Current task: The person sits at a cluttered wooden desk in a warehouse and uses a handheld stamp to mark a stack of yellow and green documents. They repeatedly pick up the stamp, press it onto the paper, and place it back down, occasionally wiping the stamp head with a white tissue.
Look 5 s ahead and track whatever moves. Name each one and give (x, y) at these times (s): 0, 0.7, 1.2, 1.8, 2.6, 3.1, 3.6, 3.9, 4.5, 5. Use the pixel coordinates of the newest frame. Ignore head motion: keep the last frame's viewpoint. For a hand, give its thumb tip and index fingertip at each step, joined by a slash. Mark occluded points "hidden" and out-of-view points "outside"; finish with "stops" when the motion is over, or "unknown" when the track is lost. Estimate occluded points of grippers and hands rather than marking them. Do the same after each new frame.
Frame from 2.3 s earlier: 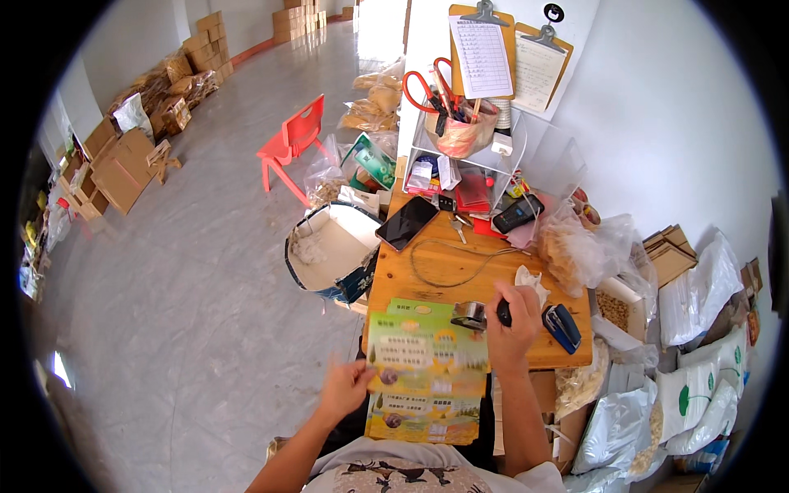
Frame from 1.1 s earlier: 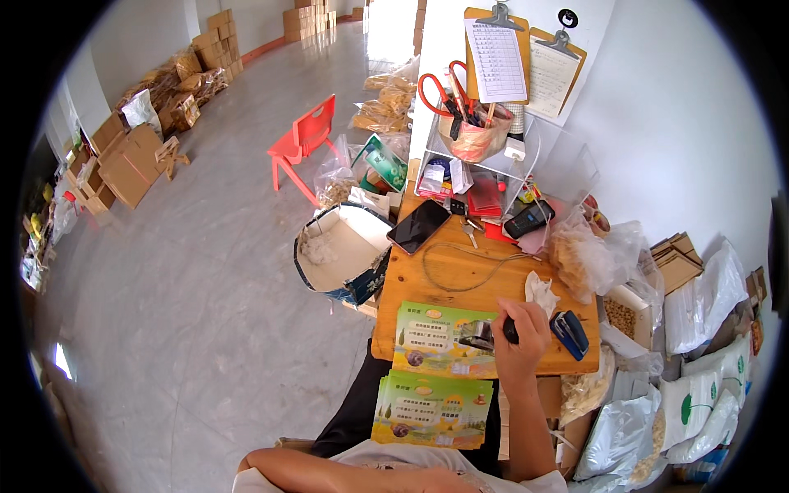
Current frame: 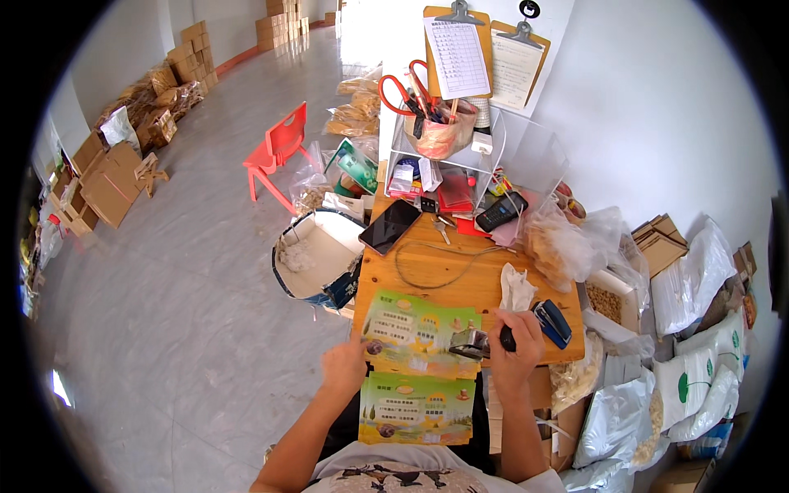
metal stamp with black handle: (482, 343) (419, 313) (432, 307) (453, 308) (414, 312) (463, 311) (424, 308) (413, 312) (454, 309) (461, 304)
yellow-green printed sheet: (422, 335) (413, 413) (413, 413) (413, 413) hidden hidden hidden hidden hidden hidden
yellow-green printed sheet: hidden (422, 339) (420, 341) (419, 360) (417, 410) (417, 410) hidden hidden hidden hidden
yellow-green printed sheet: hidden hidden hidden (401, 322) (401, 322) (411, 339) (416, 406) (411, 415) stops
yellow-green printed sheet: hidden hidden hidden hidden hidden hidden (418, 335) (418, 335) (423, 337) (417, 372)
left hand: (365, 346)/(358, 349) (370, 365)/(359, 373) (380, 351)/(365, 354) (372, 381)/(365, 386) (376, 353)/(365, 360) (368, 352)/(359, 355) (373, 414)/(364, 418) (367, 363)/(355, 370) (374, 351)/(366, 356) (372, 390)/(365, 395)
right hand: (494, 326)/(498, 312) (422, 299)/(419, 286) (436, 289)/(437, 274) (460, 292)/(461, 272) (413, 299)/(411, 288) (471, 291)/(472, 274) (426, 294)/(425, 277) (413, 298)/(412, 287) (461, 291)/(463, 271) (467, 287)/(470, 268)

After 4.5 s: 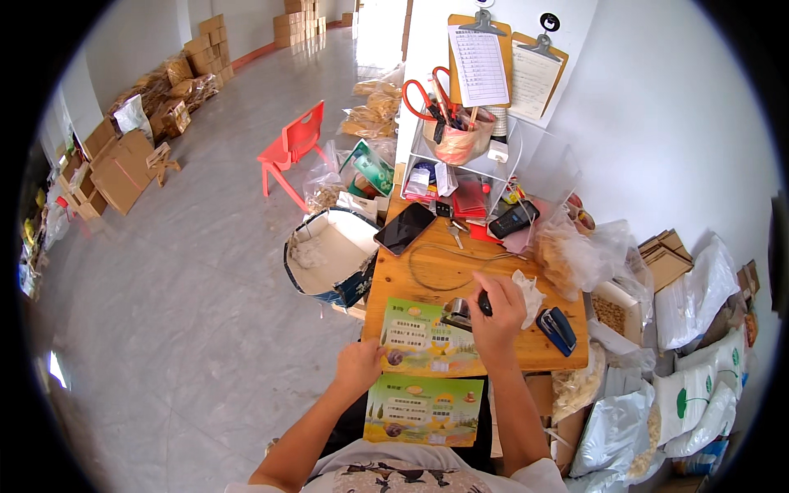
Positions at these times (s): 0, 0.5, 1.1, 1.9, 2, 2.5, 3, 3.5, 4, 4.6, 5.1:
metal stamp with black handle: (467, 311) (475, 306) (425, 319) (486, 316) (485, 313) (426, 311) (435, 308) (467, 310) (427, 317) (453, 309) (477, 317)
yellow-green printed sheet: (434, 338) (427, 372) (423, 413) (423, 413) (423, 413) hidden hidden hidden hidden hidden hidden
yellow-green printed sheet: hidden (434, 324) (434, 324) (433, 336) (426, 346) (424, 412) (424, 412) (424, 412) hidden hidden hidden
yellow-green printed sheet: hidden hidden hidden hidden hidden (430, 338) (428, 339) (423, 363) (424, 414) stops
yellow-green printed sheet: hidden hidden hidden hidden hidden hidden hidden (425, 320) (425, 320) (428, 342) (425, 348)
left hand: (383, 350)/(375, 354) (380, 388)/(372, 393) (380, 359)/(369, 368) (376, 355)/(367, 358) (375, 367)/(366, 370) (371, 372)/(359, 379) (386, 349)/(374, 356) (380, 382)/(374, 386) (376, 381)/(368, 384) (392, 355)/(375, 359) (379, 366)/(370, 373)
right hand: (474, 293)/(478, 274) (481, 290)/(485, 271) (425, 306)/(424, 293) (498, 298)/(503, 280) (495, 297)/(500, 279) (427, 297)/(425, 284) (438, 293)/(439, 278) (474, 296)/(476, 280) (428, 305)/(425, 290) (463, 292)/(464, 275) (487, 296)/(489, 281)

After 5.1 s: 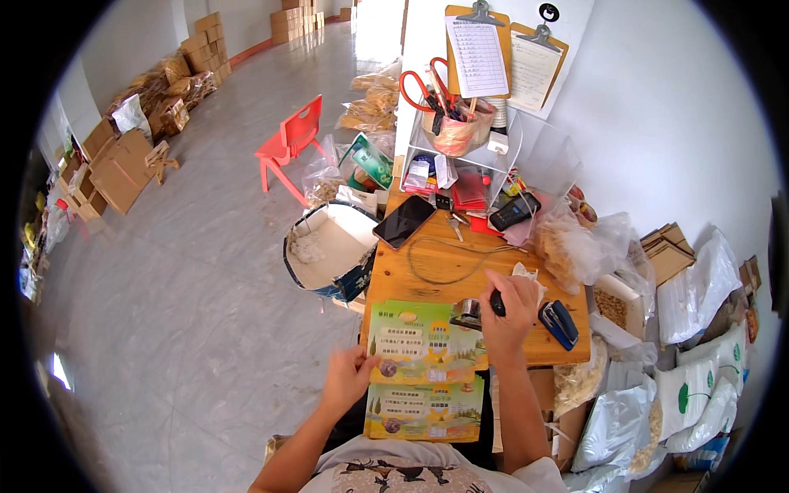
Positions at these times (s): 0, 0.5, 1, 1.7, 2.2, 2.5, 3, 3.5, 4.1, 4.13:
metal stamp with black handle: (477, 311) (427, 312) (439, 305) (479, 316) (425, 310) (424, 314) (471, 307) (454, 304) (422, 308) (423, 306)
yellow-green printed sheet: (424, 343) (423, 406) (425, 408) (425, 408) hidden hidden hidden hidden hidden hidden
yellow-green printed sheet: hidden (432, 335) (432, 335) (426, 330) (417, 393) (416, 405) (416, 405) (416, 405) hidden hidden
yellow-green printed sheet: hidden hidden hidden hidden (431, 334) (431, 334) (430, 335) (425, 378) (421, 398) (421, 398)
left hand: (379, 361)/(370, 368) (383, 415)/(370, 416) (390, 356)/(373, 364) (371, 348)/(366, 352) (374, 397)/(364, 402) (389, 358)/(374, 365) (376, 349)/(373, 352) (377, 397)/(368, 406) (387, 347)/(375, 351) (387, 347)/(374, 350)
right hand: (487, 290)/(489, 274) (428, 296)/(426, 283) (444, 288)/(445, 271) (490, 297)/(493, 281) (430, 293)/(427, 279) (424, 300)/(422, 288) (482, 284)/(483, 267) (458, 287)/(458, 271) (424, 290)/(422, 276) (425, 287)/(424, 273)

